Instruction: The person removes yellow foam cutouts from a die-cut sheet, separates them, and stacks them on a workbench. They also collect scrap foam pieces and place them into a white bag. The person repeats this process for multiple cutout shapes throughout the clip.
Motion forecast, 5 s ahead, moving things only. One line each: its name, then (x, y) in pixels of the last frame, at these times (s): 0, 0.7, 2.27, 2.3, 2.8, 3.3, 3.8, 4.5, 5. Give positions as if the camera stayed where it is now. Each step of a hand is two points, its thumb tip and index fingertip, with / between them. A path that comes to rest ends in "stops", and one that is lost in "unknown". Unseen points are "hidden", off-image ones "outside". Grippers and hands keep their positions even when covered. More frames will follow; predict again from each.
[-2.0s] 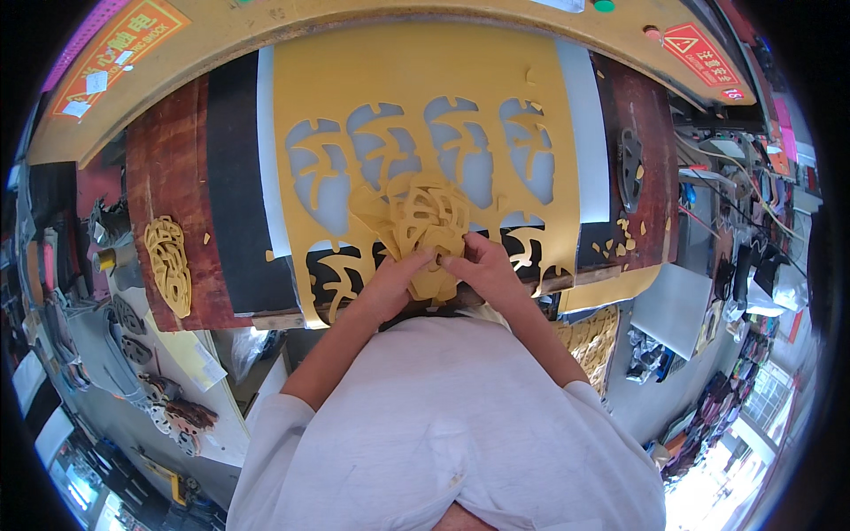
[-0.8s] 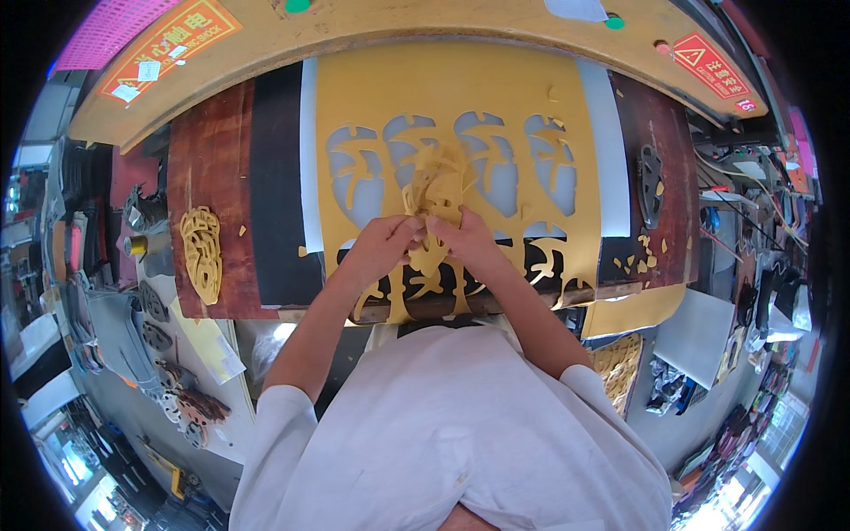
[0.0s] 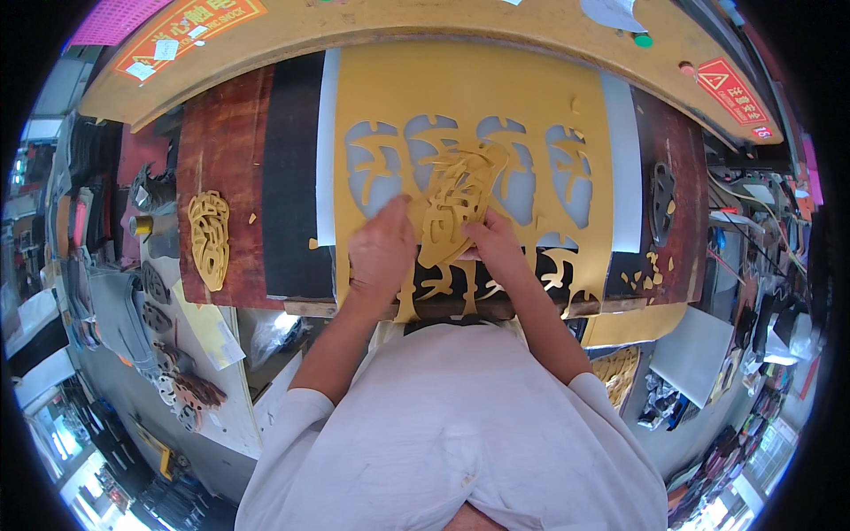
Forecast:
bunch of yellow foam cutouts: (457, 199) (451, 198) (422, 229) (424, 229) (435, 280) (455, 303) (460, 296) (447, 299) (378, 291)
left hand: (404, 219)/(408, 199) (426, 250)/(426, 217) (422, 279)/(415, 245) (420, 278)/(411, 241) (421, 258)/(436, 280) (449, 284)/(454, 301) (452, 278)/(452, 290) (438, 286)/(443, 298) (351, 275)/(382, 284)
right hand: (463, 222)/(454, 211) (456, 221)/(444, 214) (443, 215)/(434, 218) (440, 215)/(432, 217) (498, 215)/(492, 207) (486, 259)/(476, 235) (504, 288)/(503, 281) (504, 234)/(492, 224) (427, 252)/(416, 239)

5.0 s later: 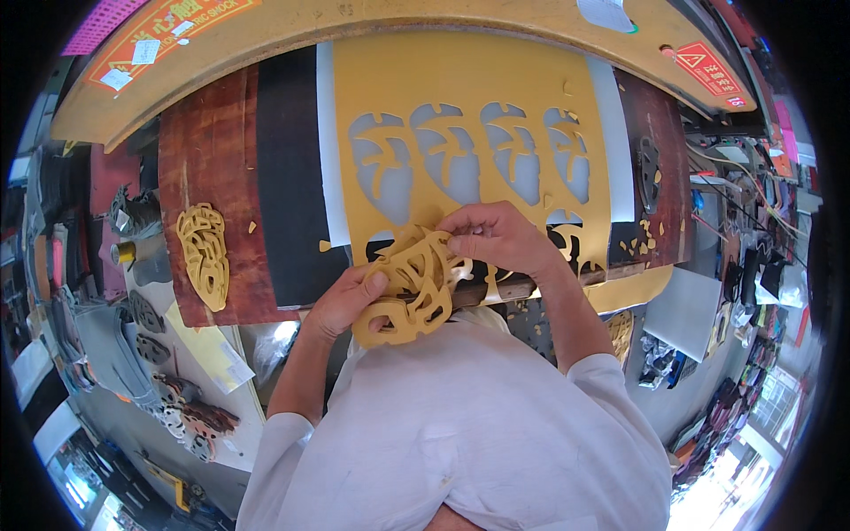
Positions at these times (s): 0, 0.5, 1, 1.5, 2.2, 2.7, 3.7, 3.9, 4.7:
bunch of yellow foam cutouts: (410, 285) (409, 271) (414, 267) (415, 270) (509, 296) (596, 296) (590, 269) stops
left hand: (385, 272)/(409, 278) (385, 257)/(403, 270) (403, 256)/(413, 264) (403, 258)/(412, 263) (515, 294)/(504, 298) (588, 296)/(571, 300) (587, 267)/(571, 250) (585, 267)/(564, 250) (602, 283)/(575, 261)
right hand: (457, 240)/(442, 228) (443, 247)/(428, 230) (442, 231)/(432, 217) (449, 247)/(437, 228) (557, 249)/(555, 228) (629, 267)/(623, 252) (611, 244)/(602, 243) (616, 236)/(607, 238) (634, 223)/(629, 209)

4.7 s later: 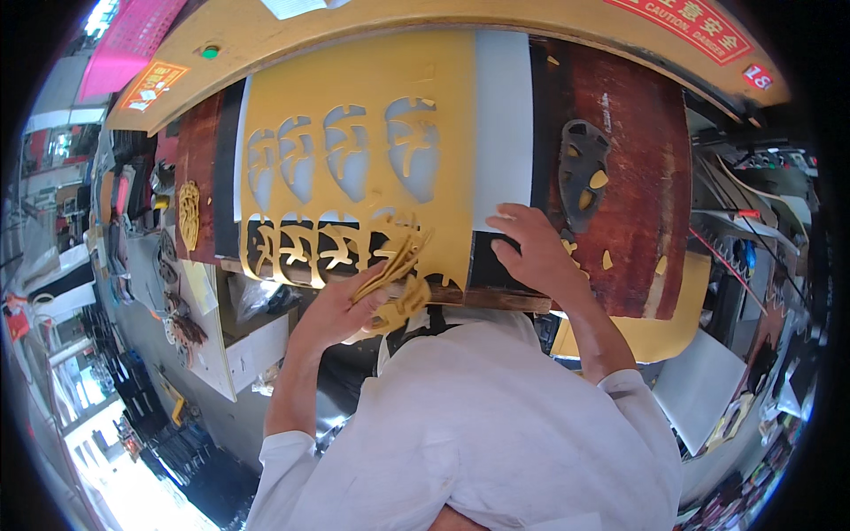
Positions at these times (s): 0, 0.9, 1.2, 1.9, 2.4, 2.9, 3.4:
bunch of yellow foam cutouts: (394, 283) (384, 297) (381, 307) (396, 334) (476, 377) (534, 392) (554, 370)
left hand: (388, 295)/(383, 264) (381, 291)/(405, 270) (378, 305)/(405, 292) (391, 331)/(406, 326) (464, 379)/(470, 365) (528, 396)/(528, 374) (547, 369)/(546, 365)
right hand: (501, 235)/(494, 215) (409, 275)/(416, 253) (409, 288)/(414, 277) (427, 320)/(434, 314) (555, 363)/(558, 355) (578, 389)/(577, 373) (596, 374)/(591, 362)

